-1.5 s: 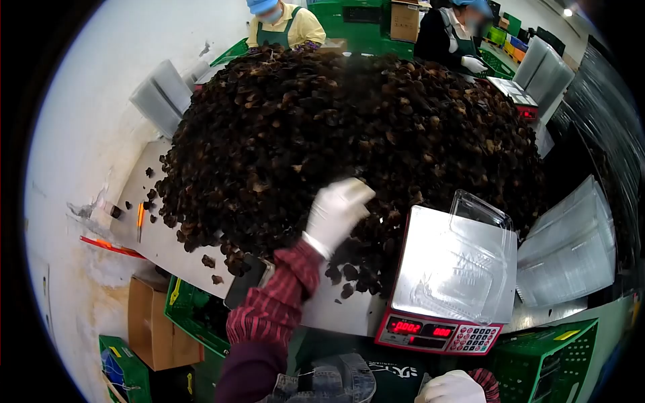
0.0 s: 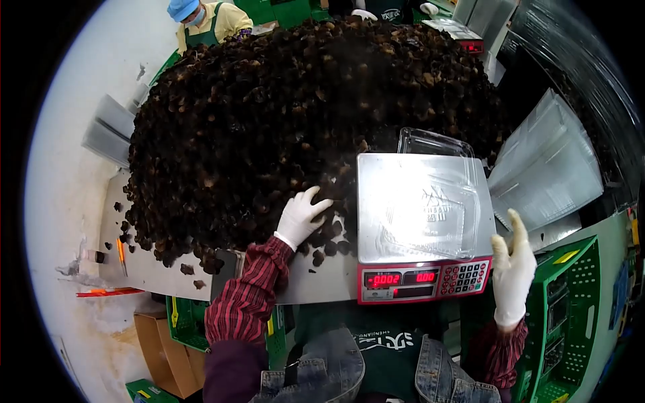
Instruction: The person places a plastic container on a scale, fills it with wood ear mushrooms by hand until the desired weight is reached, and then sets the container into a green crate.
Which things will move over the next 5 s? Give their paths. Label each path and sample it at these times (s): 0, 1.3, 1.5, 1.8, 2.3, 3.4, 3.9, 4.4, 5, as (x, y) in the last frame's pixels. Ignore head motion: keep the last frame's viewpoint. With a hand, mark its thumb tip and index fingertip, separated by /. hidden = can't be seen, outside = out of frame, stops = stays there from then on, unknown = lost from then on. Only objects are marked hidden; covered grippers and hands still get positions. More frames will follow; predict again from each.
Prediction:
portion of wood ear mushrooms: (324, 220) (409, 214) stops
left hand: (321, 216)/(329, 201) (346, 261)/(349, 233) (312, 225)/(315, 217) (379, 209)/(384, 196) (347, 178)/(345, 164) (358, 223)/(372, 208) (369, 216)/(377, 201) (286, 200)/(285, 194) (272, 238)/(270, 229)
right hand: (494, 236)/(516, 211) (475, 214)/(471, 206) (470, 217)/(470, 206) (460, 215)/(467, 199) (461, 216)/(468, 197) (423, 142)/(425, 139) (460, 182)/(458, 175) (424, 145)/(428, 143) (471, 187)/(469, 173)

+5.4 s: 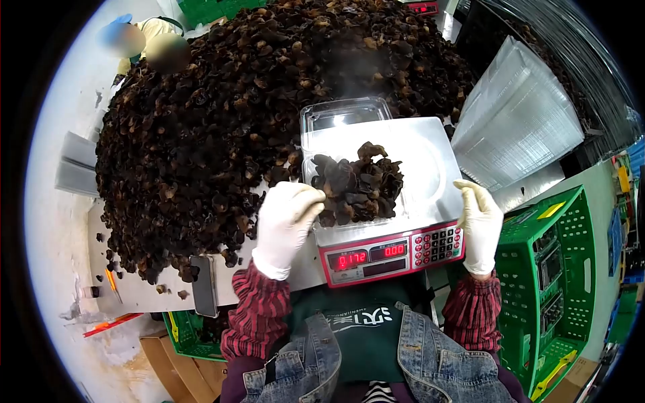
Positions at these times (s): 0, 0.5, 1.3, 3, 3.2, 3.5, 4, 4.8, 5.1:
clear plastic clamshell container: (353, 169) (352, 168) (355, 186) hidden hidden hidden hidden hidden hidden
clear plastic clamshell container: hidden hidden hidden hidden hidden hidden (535, 86) (362, 155) (355, 166)
left hand: (319, 206)/(319, 195) (307, 131)/(297, 106) (305, 227)/(300, 191) unknown
right hand: (467, 189)/(459, 182) (411, 199)/(415, 184) (415, 217)/(412, 188) unknown

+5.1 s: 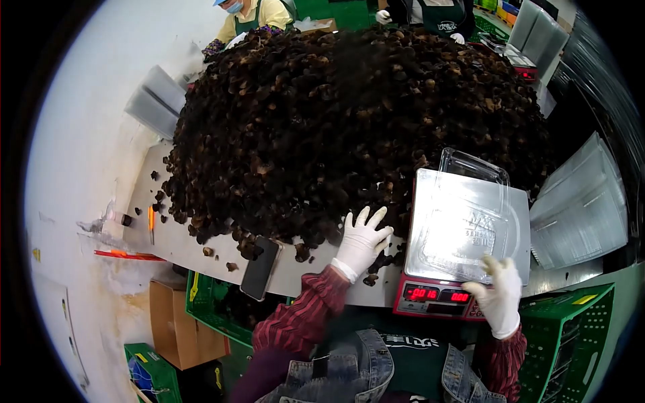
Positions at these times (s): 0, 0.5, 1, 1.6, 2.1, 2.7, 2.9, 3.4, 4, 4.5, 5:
portion of wood ear mushrooms: hidden hidden hidden (401, 183) (462, 248) (456, 240) (456, 240) (456, 240) (461, 235) (468, 237) (462, 241)
left hand: (384, 243)/(389, 228) (368, 212)/(369, 185) (379, 234)/(384, 210) (404, 182)/(413, 172) (446, 221)/(459, 198) (331, 189)/(329, 177) (352, 201)/(358, 175) (370, 179)/(373, 172) (443, 248)/(454, 249) (486, 275)/(499, 251) (321, 225)/(326, 207)
right hand: (468, 283)/(485, 261) (510, 273)/(514, 268) (497, 260)/(513, 246) (498, 255)/(503, 243) (501, 247)/(502, 238) (512, 256)/(512, 249) (507, 255)/(507, 248) (493, 258)/(500, 248) (482, 244)/(480, 242) (545, 267)/(546, 269) (510, 257)/(514, 252)

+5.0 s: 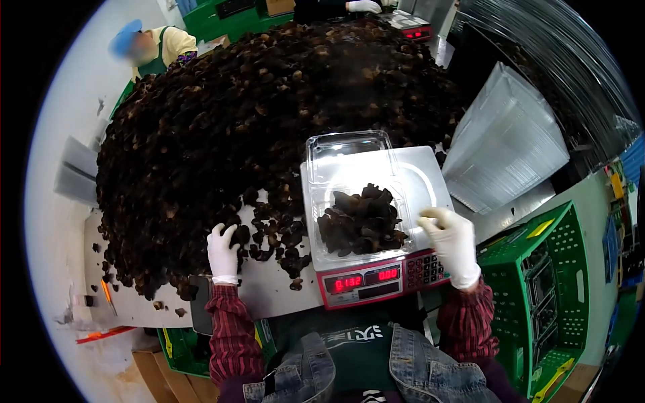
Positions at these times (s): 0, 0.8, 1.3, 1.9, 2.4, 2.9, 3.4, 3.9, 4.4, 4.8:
clear plastic clamshell container: (355, 199) (355, 199) (355, 199) (355, 199) (355, 199) (355, 199) (355, 199) (355, 199) (358, 202) (362, 218)
portion of wood ear mushrooms: (361, 222) (380, 216) (360, 219) (360, 219) (360, 219) (360, 219) (360, 219) (360, 219) (360, 219) (357, 214)
left hand: (236, 247)/(234, 229) (357, 227)/(375, 208) (289, 214)/(284, 192) (163, 331)/(149, 320) (290, 242)/(283, 217) (292, 209)/(289, 197) (314, 201)/(316, 179) (287, 228)/(286, 214) (312, 176)/(306, 156) (310, 233)/(307, 205)
right hand: (421, 220)/(425, 213) (427, 197)/(424, 200) (417, 179)/(417, 165) (386, 262)/(401, 221) (379, 226)/(385, 204) (425, 216)/(428, 209) (435, 217)/(436, 213) (425, 224)/(429, 218) (423, 212)/(422, 198) (429, 226)/(417, 214)

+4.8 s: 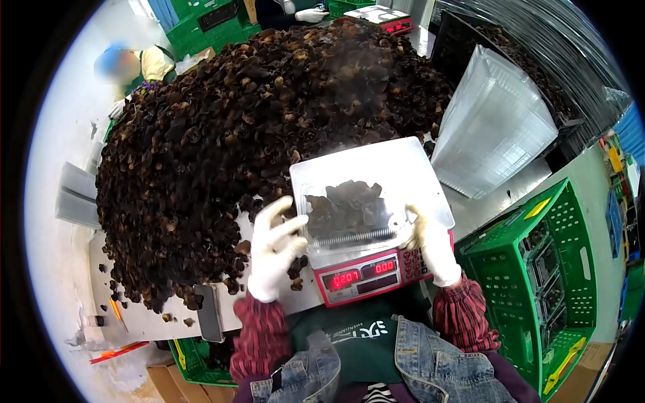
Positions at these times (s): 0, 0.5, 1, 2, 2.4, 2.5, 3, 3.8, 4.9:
clear plastic clamshell container: (350, 214) (356, 219) (581, 255) (524, 250) (533, 247) (547, 229) (547, 229) (547, 229) hidden
portion of wood ear mushrooms: (347, 211) (353, 217) (577, 254) (521, 250) (533, 247) (547, 229) (547, 229) (547, 229) hidden
left hand: (301, 232)/(295, 205) (318, 259)/(304, 232) (362, 274)/(367, 268) (393, 318)/(408, 308) (388, 313)/(401, 308) (382, 312)/(396, 306) (297, 273)/(290, 254) unknown
right hand: (418, 215)/(406, 204) (411, 242)/(407, 216) (597, 259)/(596, 244) (531, 248)/(524, 270) (550, 240)/(541, 252) (558, 243)/(546, 255) (536, 245)/(530, 257) (549, 242)/(545, 257) (508, 104)/(523, 113)

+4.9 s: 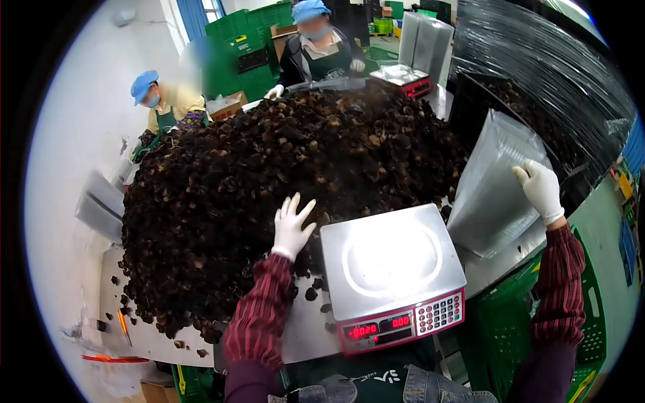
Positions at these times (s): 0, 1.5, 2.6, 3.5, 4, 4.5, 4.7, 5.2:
clear plastic clamshell container: hidden hidden hidden (522, 146) (542, 99) (376, 253) stops
left hand: (312, 228)/(312, 204) (294, 281)/(294, 273) (293, 281)/(293, 273) (293, 281)/(292, 273) (291, 285)/(290, 276) (265, 272)/(263, 251) (265, 248)/(260, 229) (281, 224)/(282, 217)
right hand: (515, 169)/(528, 175) (515, 166)/(527, 177) (514, 165)/(528, 178) (529, 181)/(533, 181) (546, 148)/(548, 153) (378, 323)/(395, 302) outside outside

